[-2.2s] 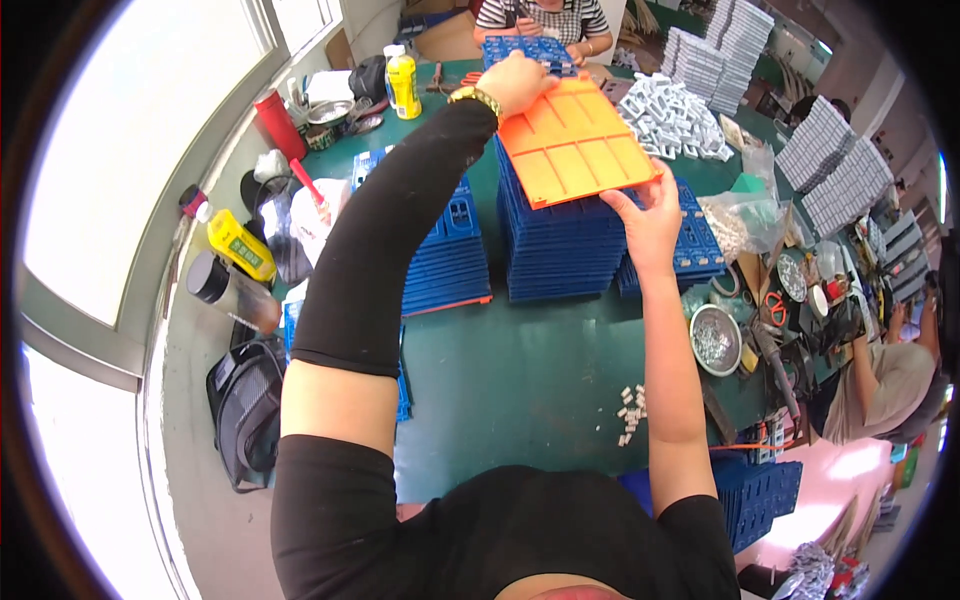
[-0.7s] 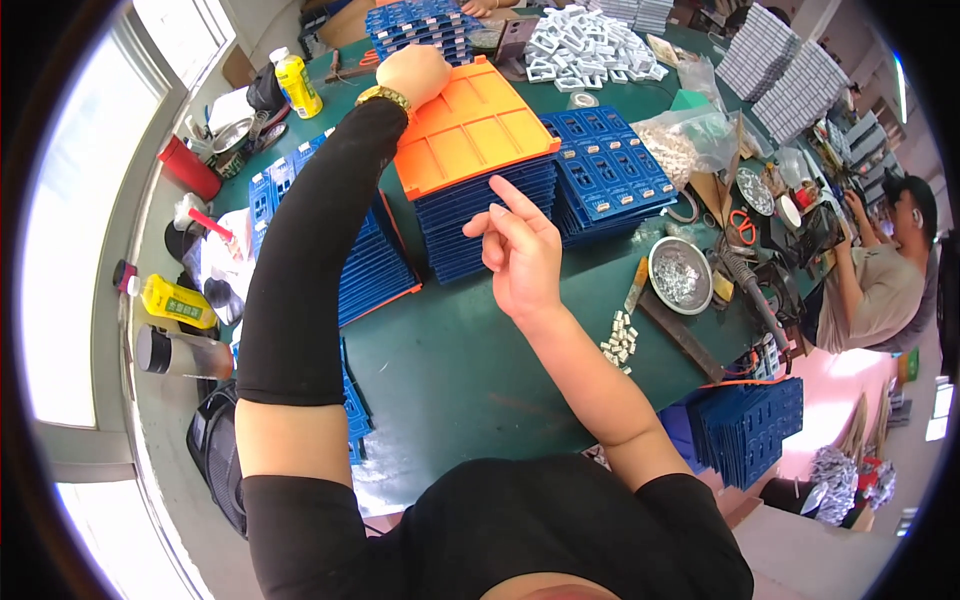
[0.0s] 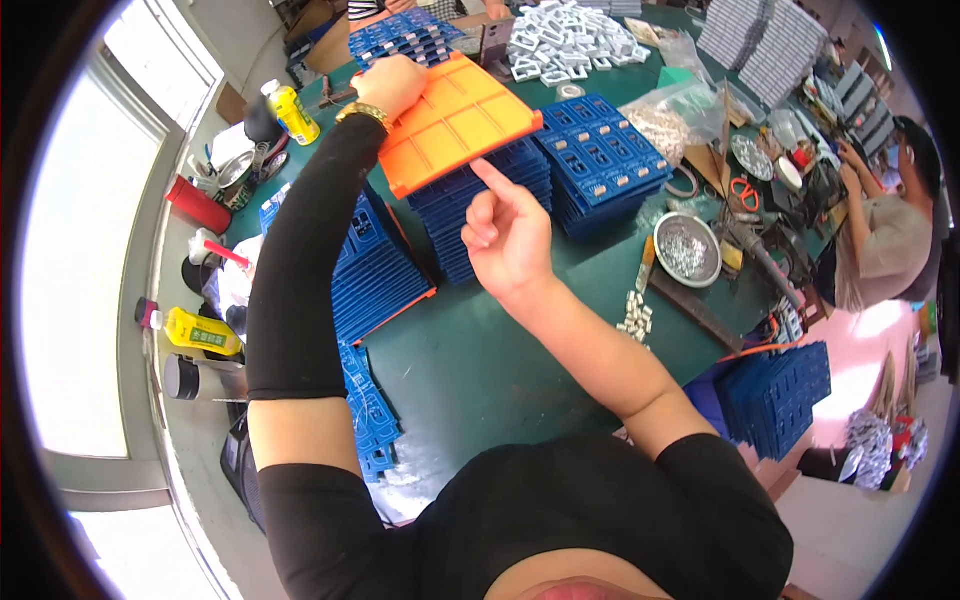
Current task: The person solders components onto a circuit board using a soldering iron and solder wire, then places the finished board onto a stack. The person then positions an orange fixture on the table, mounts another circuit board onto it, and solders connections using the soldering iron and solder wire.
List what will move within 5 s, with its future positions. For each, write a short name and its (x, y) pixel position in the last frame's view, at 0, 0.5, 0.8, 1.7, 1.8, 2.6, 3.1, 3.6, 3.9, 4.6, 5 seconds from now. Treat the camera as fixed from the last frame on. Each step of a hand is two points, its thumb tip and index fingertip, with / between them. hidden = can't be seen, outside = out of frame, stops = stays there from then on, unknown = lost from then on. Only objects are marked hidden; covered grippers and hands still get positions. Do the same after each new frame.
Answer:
orange plastic fixture plate: (454, 124) (458, 166) (513, 288) (512, 405) stops
gray and orange soldering iron: (762, 256) (762, 256) (762, 256) (762, 256) (762, 256) (762, 256) (762, 256) (768, 268) (767, 267) (610, 405) (536, 419)
left hand: (418, 68)/(410, 74) (407, 82)/(392, 90) (433, 264)/(424, 276) (436, 468)/(446, 463) (436, 461)/(445, 455) (434, 460)/(450, 439) (442, 451)/(457, 431) (402, 393)/(398, 376) (393, 404)/(393, 398) (383, 420)/(377, 421) (385, 410)/(378, 415)
right hand: (499, 175)/(478, 161) (489, 254)/(480, 241) (576, 417)/(555, 383) (556, 396)/(529, 425) (553, 390)/(527, 419) (566, 388)/(534, 406) (623, 364)/(619, 354) (742, 292)/(749, 281) (735, 280)/(734, 273) (516, 437)/(512, 414) (441, 421)/(429, 409)

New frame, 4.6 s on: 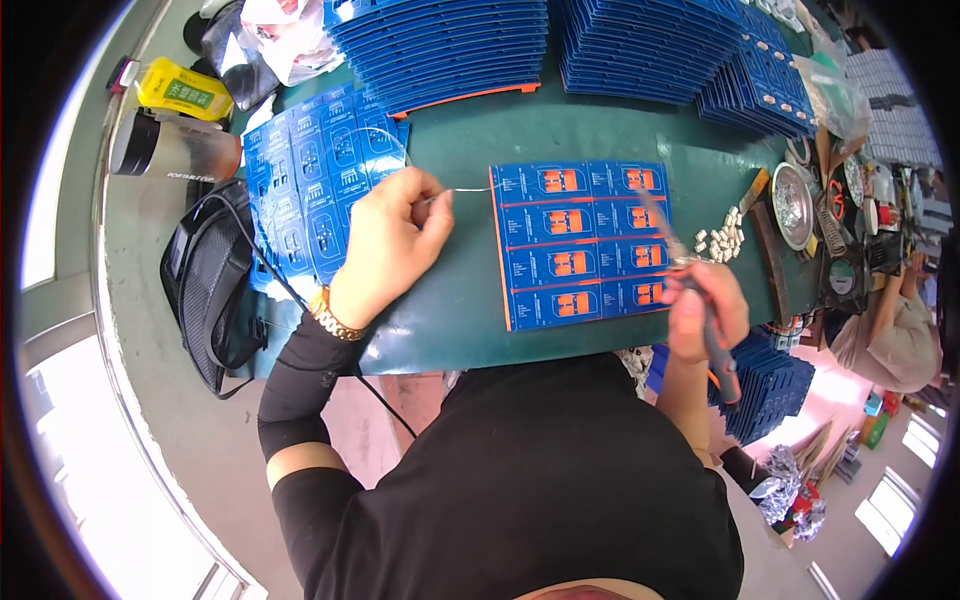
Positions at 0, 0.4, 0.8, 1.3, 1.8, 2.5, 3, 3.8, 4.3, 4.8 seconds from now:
gray and orange soldering iron: (694, 297) (582, 248) (563, 242) (559, 256) (566, 260) (560, 253) (568, 255) (597, 281) (596, 306) (569, 299)
thin silver solder wire: (393, 141) (399, 131) (400, 131) (400, 134) (403, 135) (399, 134) (405, 133) (457, 169) (442, 171) (440, 169)
left hand: (443, 200)/(432, 199) (444, 188)/(430, 193) (442, 190)/(430, 192) (447, 199)/(438, 199) (457, 201)/(446, 204) (456, 191)/(447, 194) (462, 201)/(455, 204) (511, 291)/(517, 279) (441, 254)/(444, 251) (446, 249)/(450, 246)
right hand: (685, 294)/(701, 256) (556, 227)/(550, 200) (540, 223)/(530, 197) (536, 237)/(526, 212) (544, 243)/(534, 220) (536, 240)/(527, 210) (544, 246)/(536, 218) (552, 278)/(562, 254) (572, 288)/(576, 254) (549, 284)/(543, 257)

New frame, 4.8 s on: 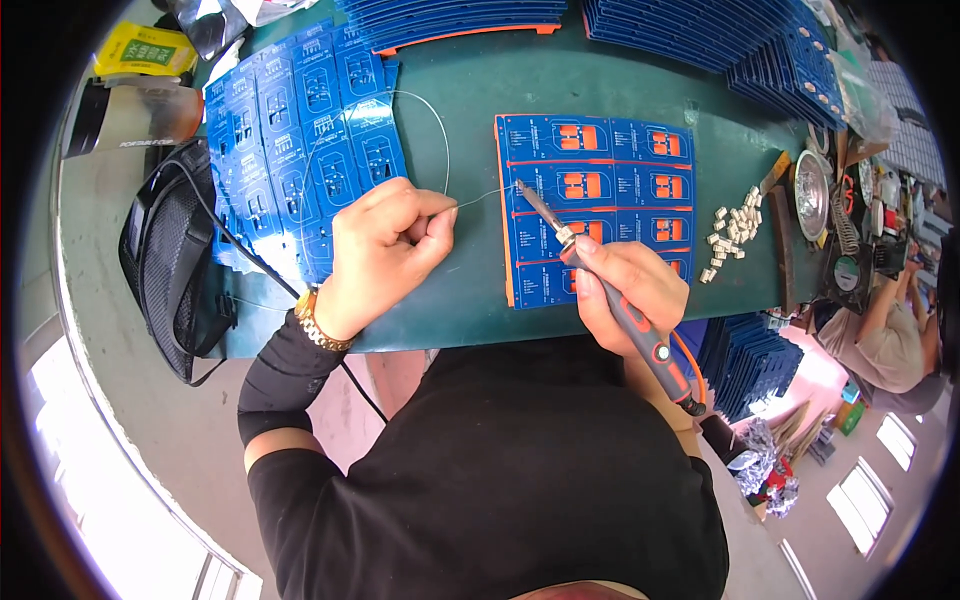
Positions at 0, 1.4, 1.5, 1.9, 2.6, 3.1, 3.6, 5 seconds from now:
gray and orange soldering iron: (614, 294) (604, 362) (603, 362) (602, 370) (600, 385) (609, 401) (606, 412) (829, 269)
thin silver solder wire: (434, 109) (456, 150) (456, 153) (458, 159) (466, 172) (480, 180) (497, 197) (642, 133)
left hand: (443, 215)/(449, 210) (468, 274)/(470, 275) (469, 276)/(471, 277) (481, 284)/(482, 284) (487, 302)/(487, 302) (494, 319)/(491, 322) (510, 330)/(502, 332) (711, 227)/(717, 215)
right hand: (582, 268)/(584, 236) (579, 333)/(576, 321) (577, 335)/(575, 322) (578, 341)/(576, 329) (580, 359)/(575, 350) (590, 379)/(585, 372) (588, 389)/(584, 383) (793, 246)/(823, 230)

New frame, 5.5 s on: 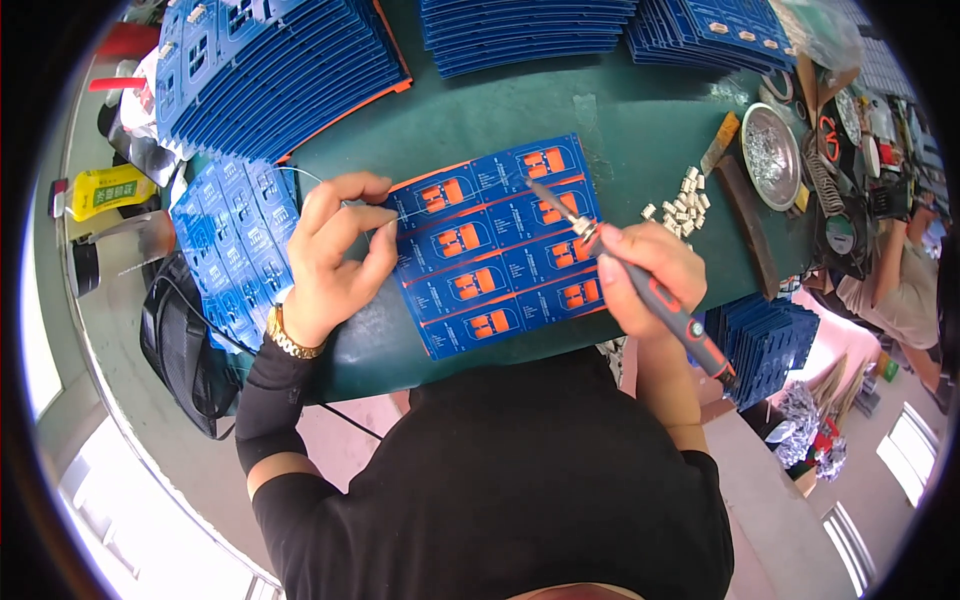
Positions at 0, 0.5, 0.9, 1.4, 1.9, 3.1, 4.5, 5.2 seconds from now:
gray and orange soldering iron: (634, 280) (567, 261) (556, 254) (555, 264) (561, 283) (571, 316) (591, 340) (595, 369)
thin silver solder wire: (306, 172) (294, 165) (296, 166) (294, 170) (298, 177) (316, 188) (335, 204) (356, 220)
left hand: (386, 223)/(390, 218) (354, 226)/(353, 223) (359, 228)/(356, 226) (370, 231)/(371, 228) (369, 236)/(372, 234) (402, 263)/(407, 258) (422, 274)/(431, 271) (436, 305)/(443, 300)
right hand: (603, 254)/(606, 229) (534, 234)/(523, 206) (528, 234)/(517, 204) (532, 242)/(519, 215) (541, 266)/(529, 239) (550, 295)/(538, 276) (570, 314)/(556, 297) (574, 345)/(564, 336)

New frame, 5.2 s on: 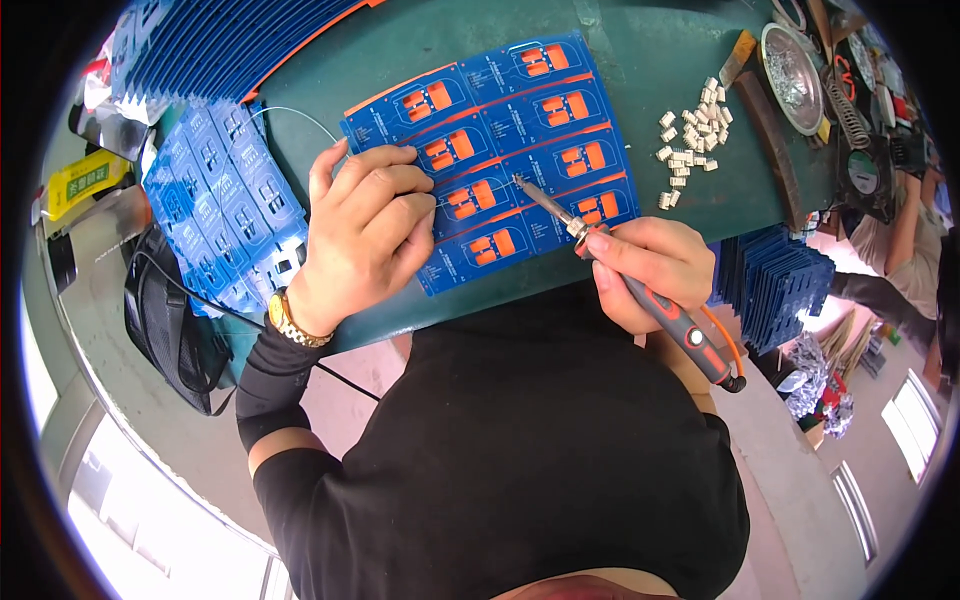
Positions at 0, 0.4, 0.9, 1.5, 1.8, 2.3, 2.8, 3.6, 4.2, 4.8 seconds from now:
gray and orange soldering iron: (631, 285) (625, 293) (626, 291) (628, 303) (646, 323) (637, 323) (634, 326) (706, 311) (840, 219) (660, 298)
thin silver solder wire: (310, 117) (308, 128) (312, 148) (324, 153) (348, 168) (370, 175) (378, 188) (384, 186) (365, 141) (353, 111)
left hand: (418, 215)/(425, 205) (437, 222)/(443, 216) (444, 232)/(449, 227) (449, 239)/(461, 232) (475, 274)/(482, 271) (496, 274)/(503, 272) (512, 282)/(523, 282) (483, 251)/(498, 250) (492, 51)/(493, 45) (498, 220)/(513, 220)
right hand: (600, 257)/(590, 240) (594, 266)/(580, 258) (594, 275)/(582, 260) (608, 296)/(599, 289) (628, 322)/(626, 310) (624, 321)/(622, 318) (630, 335)/(625, 324) (723, 335)/(741, 326) (872, 192)/(885, 186) (665, 271)/(666, 244)

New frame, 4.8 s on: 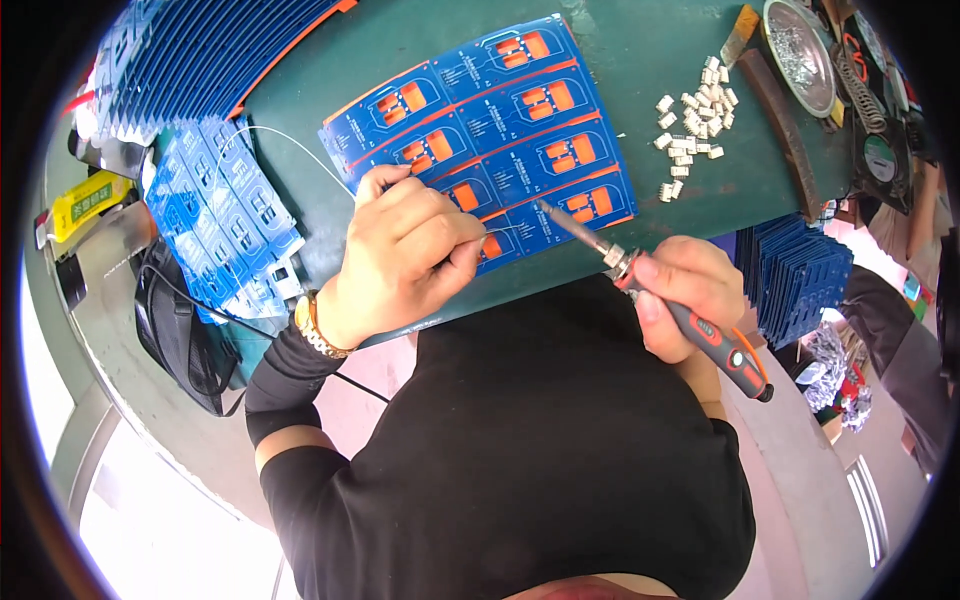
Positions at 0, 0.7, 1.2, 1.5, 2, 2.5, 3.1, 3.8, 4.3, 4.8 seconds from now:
blue circuit board panel: (483, 147) (483, 147) (483, 147) (483, 147) (483, 147) (491, 126) (477, 120) (506, 116) (515, 140) hidden
gray and orange soldering iron: (660, 300) (646, 303) (727, 269) (841, 246) (873, 222) (889, 145) (879, 143) stops
thin silver solder wire: (300, 145) (304, 170) (314, 174) hidden hidden hidden hidden hidden hidden hidden
left hand: (464, 235)/(475, 236) (459, 248)/(466, 248) (468, 243)/(476, 246) (426, 175)/(432, 162) (410, 47)/(401, 2) (546, 39)/outside outside unknown
right hand: (644, 285)/(640, 257) (604, 294)/(589, 277) (708, 286)/(724, 253) (871, 242)/(888, 219) unknown

